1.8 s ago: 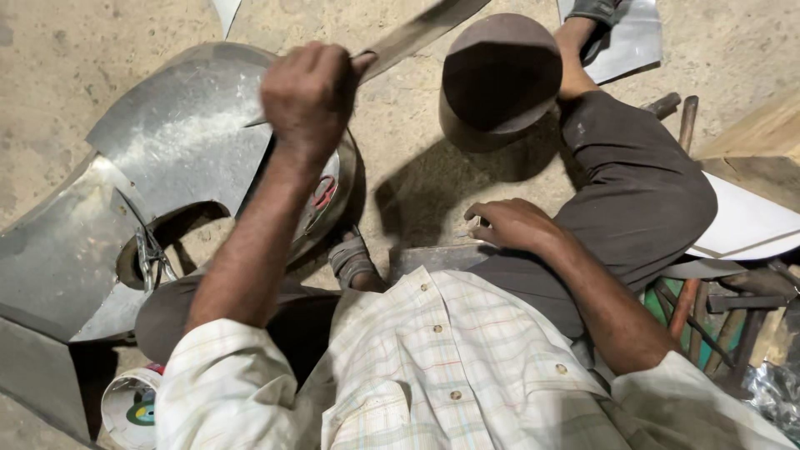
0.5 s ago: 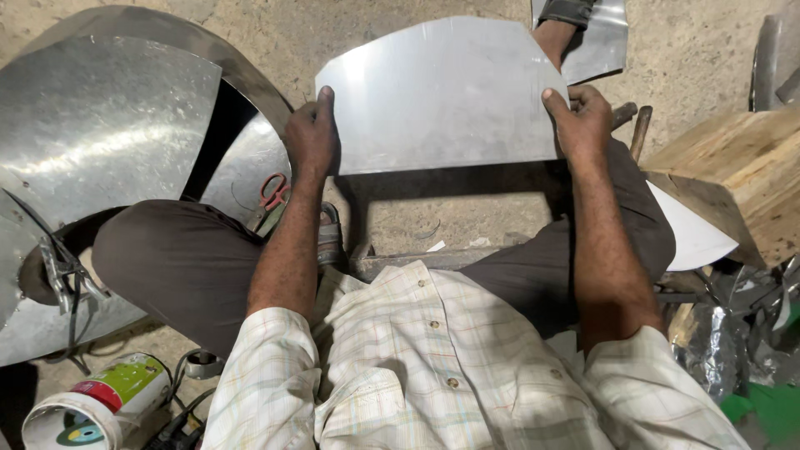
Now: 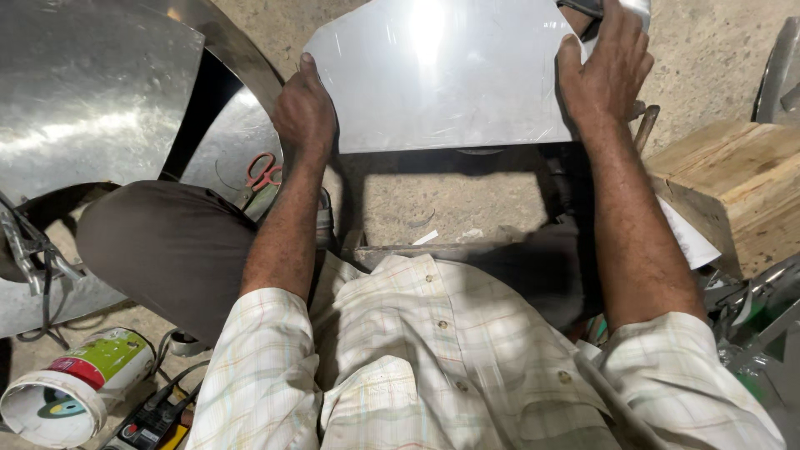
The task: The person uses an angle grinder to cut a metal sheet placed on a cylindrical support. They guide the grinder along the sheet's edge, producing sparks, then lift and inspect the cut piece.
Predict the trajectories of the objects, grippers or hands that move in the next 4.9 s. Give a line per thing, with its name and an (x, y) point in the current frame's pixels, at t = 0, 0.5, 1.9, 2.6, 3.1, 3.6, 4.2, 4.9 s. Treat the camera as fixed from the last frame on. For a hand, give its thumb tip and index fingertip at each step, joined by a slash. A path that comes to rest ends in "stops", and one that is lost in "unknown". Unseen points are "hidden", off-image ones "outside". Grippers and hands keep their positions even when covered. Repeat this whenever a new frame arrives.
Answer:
cut silver metal sheet panel: (444, 75) (441, 100) (411, 64) (417, 68) (456, 103) (439, 109) (476, 89) (462, 55)
left hand: (305, 57)/(315, 83) (305, 97)/(319, 106) outside/(318, 35) (302, 6)/(323, 40) (324, 89)/(348, 104) (311, 97)/(335, 109) (341, 120)/(362, 125) (327, 37)/(338, 61)
right hand: (568, 44)/(607, 4) (571, 67)/(611, 29) (519, 44)/(561, 17) (524, 63)/(562, 35) (575, 66)/(588, 55) (540, 77)/(561, 65) (591, 21)/(604, 47) outside/(571, 47)

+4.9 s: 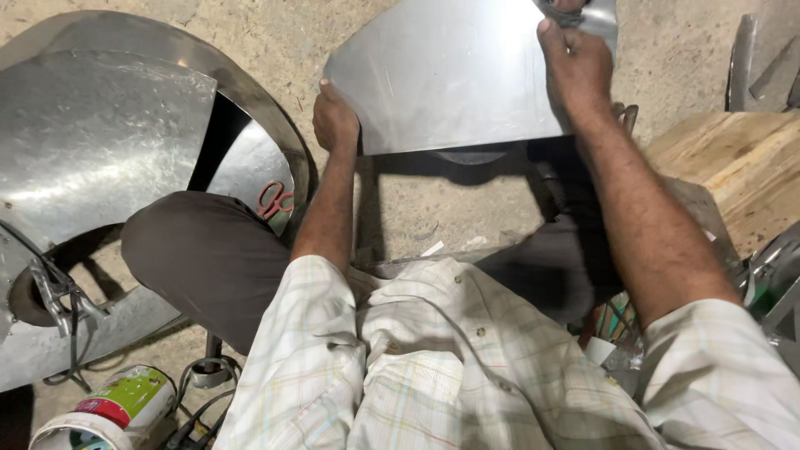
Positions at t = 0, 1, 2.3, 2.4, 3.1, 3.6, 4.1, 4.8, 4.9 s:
cut silver metal sheet panel: (450, 75) (415, 95) (428, 87) (431, 82) (384, 49) (297, 165) (282, 182) (294, 165) (292, 170)
left hand: (322, 71)/(333, 91) (306, 52)/(323, 90) (306, 55)/(318, 79) (306, 54)/(319, 81) (156, 81)/(159, 74) (201, 231)/(213, 234) (228, 251)/(234, 262) (208, 235)/(219, 257) (212, 238)/(220, 261)
right hand: (541, 14)/(550, 59) (520, 82)/(539, 76) (524, 71)/(556, 54) (516, 98)/(550, 65) (445, 53)/(431, 40) (263, 130)/(278, 111) (295, 107)/(286, 57) (342, 111)/(343, 98) (335, 113)/(335, 98)

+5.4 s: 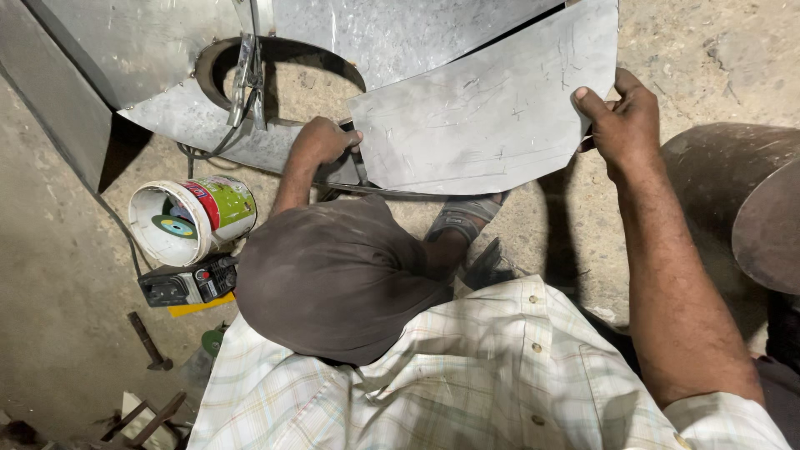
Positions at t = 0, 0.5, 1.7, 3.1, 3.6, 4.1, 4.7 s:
cut silver metal sheet panel: (488, 115) (477, 112) (463, 129) hidden hidden hidden (442, 116)
left hand: (360, 133)/(341, 148) (358, 97)/(349, 97) (345, 97)/(337, 107) unknown
right hand: (582, 96)/(593, 74) (573, 88)/(586, 73) (572, 96)/(586, 73) outside outside outside (556, 276)/(556, 258)

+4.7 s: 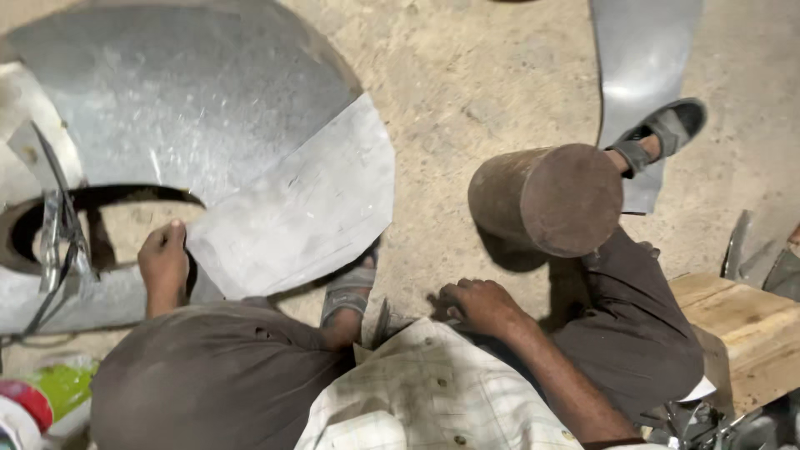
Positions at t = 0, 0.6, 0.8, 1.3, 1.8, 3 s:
cut silver metal sheet panel: (304, 210) (310, 187) stops
left hand: (177, 219)/(176, 222) (265, 137)/(259, 119) (460, 195)/(446, 164) (549, 222)/(533, 231) (421, 249)/(409, 225) (237, 247)/(225, 240)
right hand: (454, 313)/(448, 296) (510, 327)/(512, 304) (574, 306)/(582, 279) (636, 231)/(652, 209) (486, 281)/(495, 252) (416, 292)/(416, 268)

